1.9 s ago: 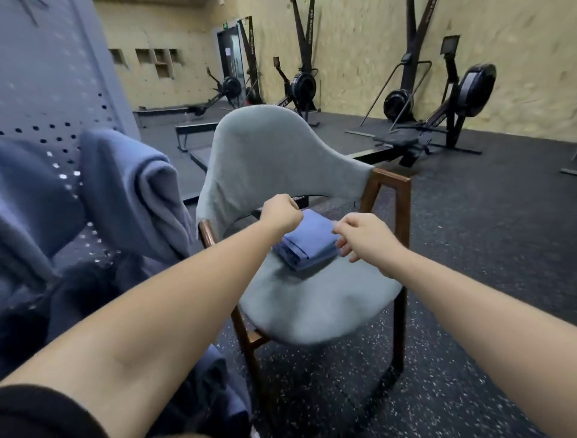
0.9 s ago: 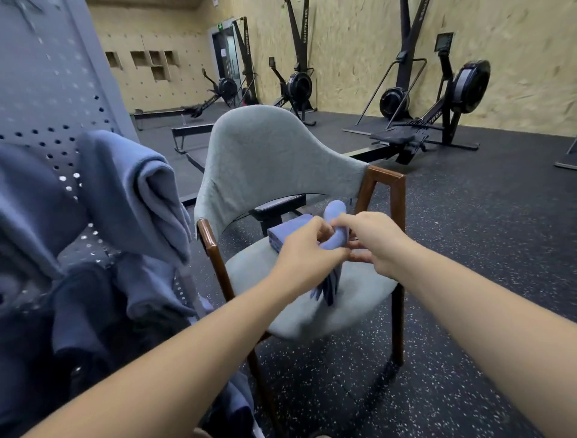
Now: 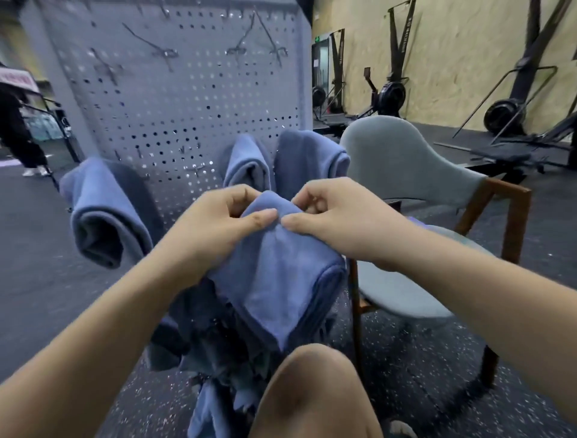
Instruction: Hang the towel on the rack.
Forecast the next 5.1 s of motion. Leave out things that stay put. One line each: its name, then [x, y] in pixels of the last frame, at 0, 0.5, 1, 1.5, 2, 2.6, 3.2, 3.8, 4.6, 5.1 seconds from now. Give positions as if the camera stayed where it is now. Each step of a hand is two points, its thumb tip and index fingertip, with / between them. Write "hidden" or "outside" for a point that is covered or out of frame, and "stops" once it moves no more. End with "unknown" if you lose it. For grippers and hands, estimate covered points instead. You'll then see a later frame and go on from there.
folded blue towel: [278, 271] [196, 208] [186, 217] [200, 220] [200, 208] stops
folded blue towel: [410, 230] [410, 230] [410, 230] [410, 230] [410, 230] [410, 230] [418, 233] [446, 258] [457, 255] [448, 251]
left hand: [276, 216]/[272, 218] [195, 161]/[193, 150] [181, 166]/[175, 157] [183, 173]/[177, 164] [340, 160]/[340, 165] [400, 226]/[401, 226] [395, 227]/[395, 225] [443, 231]/[439, 229] [444, 226]/[436, 229] [428, 239]/[413, 241]
right hand: [286, 219]/[295, 220] [196, 149]/[217, 159] [190, 165]/[202, 178] [202, 169]/[210, 179] [370, 173]/[366, 183] [447, 245]/[444, 251] [455, 242]/[450, 248] [455, 239]/[454, 244] [480, 231]/[476, 231] [471, 214]/[466, 215]

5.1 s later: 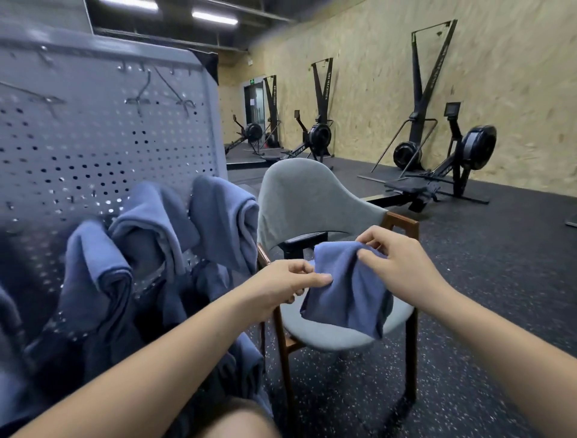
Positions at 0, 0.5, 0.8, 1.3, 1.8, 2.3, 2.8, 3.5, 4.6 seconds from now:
folded blue towel: [350, 286] [302, 224] [246, 143] [195, 100] [167, 150] [172, 147] [184, 152] stops
folded blue towel: hidden [331, 274] [331, 274] [331, 274] [331, 274] [331, 274] [331, 274] [331, 274] [362, 251]
left hand: [331, 277]/[321, 279] [280, 178]/[283, 178] [215, 89]/[214, 74] [146, 42]/[153, 36] [130, 98]/[137, 90] [128, 85]/[150, 95] [239, 83]/[261, 87] [328, 259]/[332, 259] [377, 228]/[370, 232]
right hand: [363, 252]/[358, 253] [320, 182]/[316, 182] [255, 88]/[254, 91] [185, 20]/[193, 36] [144, 83]/[138, 77] [149, 113]/[152, 112] [265, 117]/[266, 146] [365, 265]/[364, 272] [370, 228]/[369, 231]

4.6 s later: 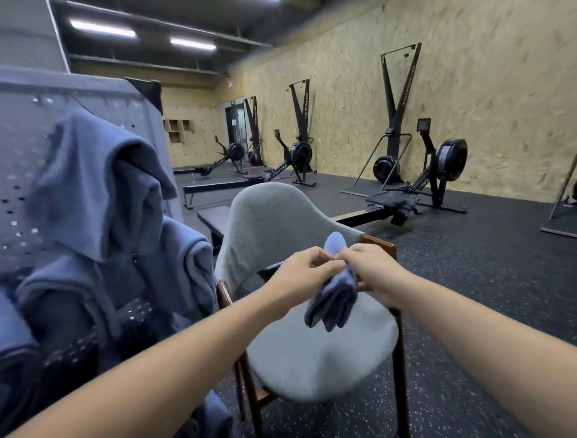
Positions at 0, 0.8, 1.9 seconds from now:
folded blue towel: [332, 287] [64, 252] outside
left hand: [344, 263]/[338, 266] outside outside
right hand: [339, 260]/[339, 264] outside/[20, 176] outside

